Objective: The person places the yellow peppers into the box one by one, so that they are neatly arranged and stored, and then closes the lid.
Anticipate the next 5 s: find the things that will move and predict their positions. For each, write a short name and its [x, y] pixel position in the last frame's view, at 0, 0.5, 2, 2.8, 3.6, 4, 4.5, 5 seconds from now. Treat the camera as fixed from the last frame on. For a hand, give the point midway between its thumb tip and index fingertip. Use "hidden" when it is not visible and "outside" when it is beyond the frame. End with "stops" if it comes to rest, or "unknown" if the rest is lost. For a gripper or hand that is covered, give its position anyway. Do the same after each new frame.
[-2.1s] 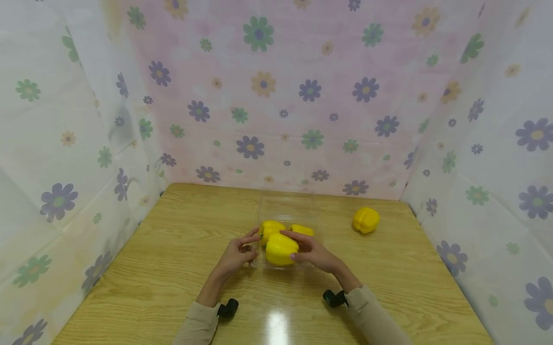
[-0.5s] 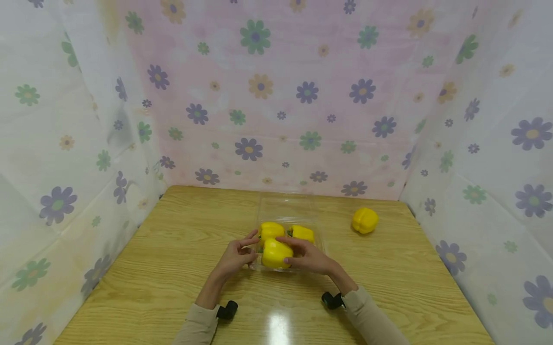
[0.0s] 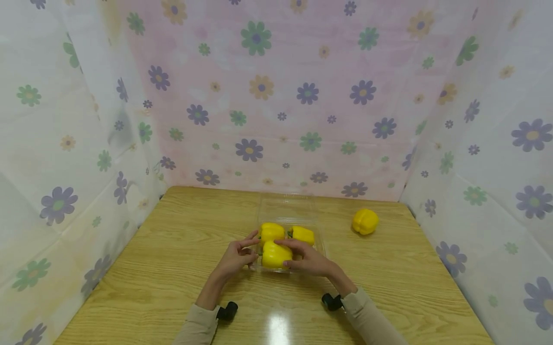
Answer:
right hand: [283, 254] [283, 254] [284, 256] [284, 254] [302, 236] [322, 226] [349, 224] [369, 222]

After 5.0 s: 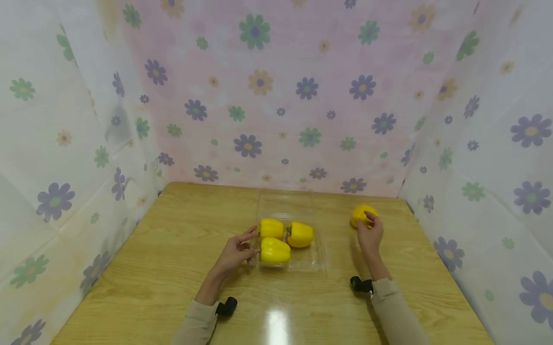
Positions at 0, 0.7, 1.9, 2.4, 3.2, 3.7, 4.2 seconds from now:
yellow bell pepper: [364, 218] [364, 217] [352, 214] [350, 214] [343, 217] [341, 220] [340, 223]
right hand: [368, 218] [374, 214] [362, 211] [359, 211] [351, 216] [347, 220] [346, 222]

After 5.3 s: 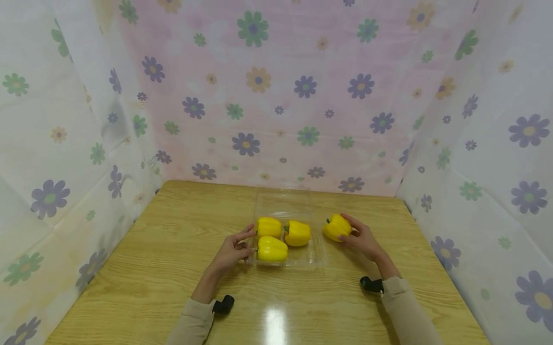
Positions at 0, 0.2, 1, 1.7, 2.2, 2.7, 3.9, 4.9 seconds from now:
yellow bell pepper: [338, 228] [339, 228] [330, 226] [312, 240] [307, 246] [305, 247] [302, 250] [302, 251]
right hand: [345, 226] [347, 226] [339, 224] [321, 237] [314, 242] stops

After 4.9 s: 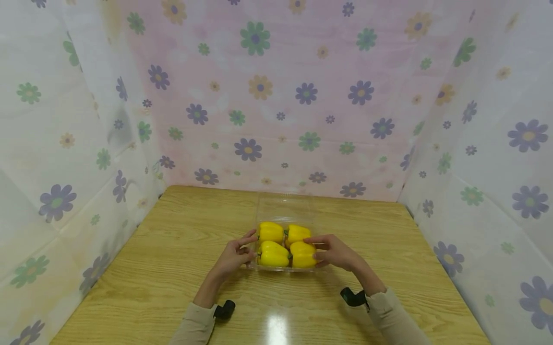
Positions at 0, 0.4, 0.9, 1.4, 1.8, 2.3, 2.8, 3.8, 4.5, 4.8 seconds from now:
right hand: [313, 249] [318, 245] [322, 234] [331, 223] [331, 221] [326, 217] [323, 215] [321, 212] stops

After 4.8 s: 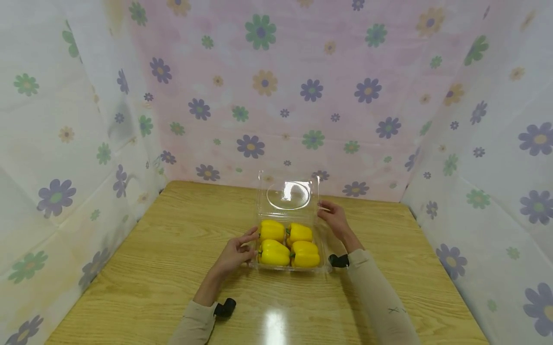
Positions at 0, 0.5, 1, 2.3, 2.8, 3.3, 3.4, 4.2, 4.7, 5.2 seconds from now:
left hand: [263, 244] [263, 244] [263, 244] [263, 244] [263, 244] [263, 244] [263, 244] [263, 245] [262, 240] [251, 228]
right hand: [324, 207] [327, 208] [327, 206] [327, 206] [327, 204] [330, 199] [330, 199] [335, 208] [339, 213] [335, 223]

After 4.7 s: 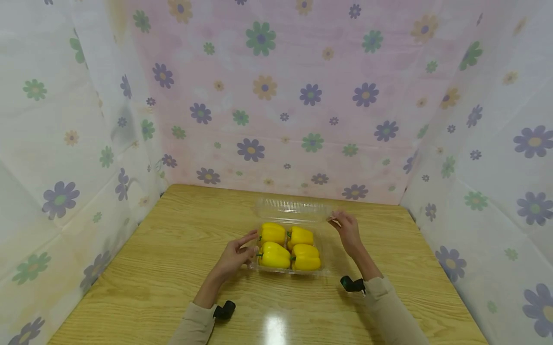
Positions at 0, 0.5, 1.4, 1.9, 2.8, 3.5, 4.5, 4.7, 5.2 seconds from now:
left hand: [262, 242] [251, 230] [255, 241] [255, 244] [257, 249] stops
right hand: [339, 214] [335, 225] [330, 253] [330, 255] stops

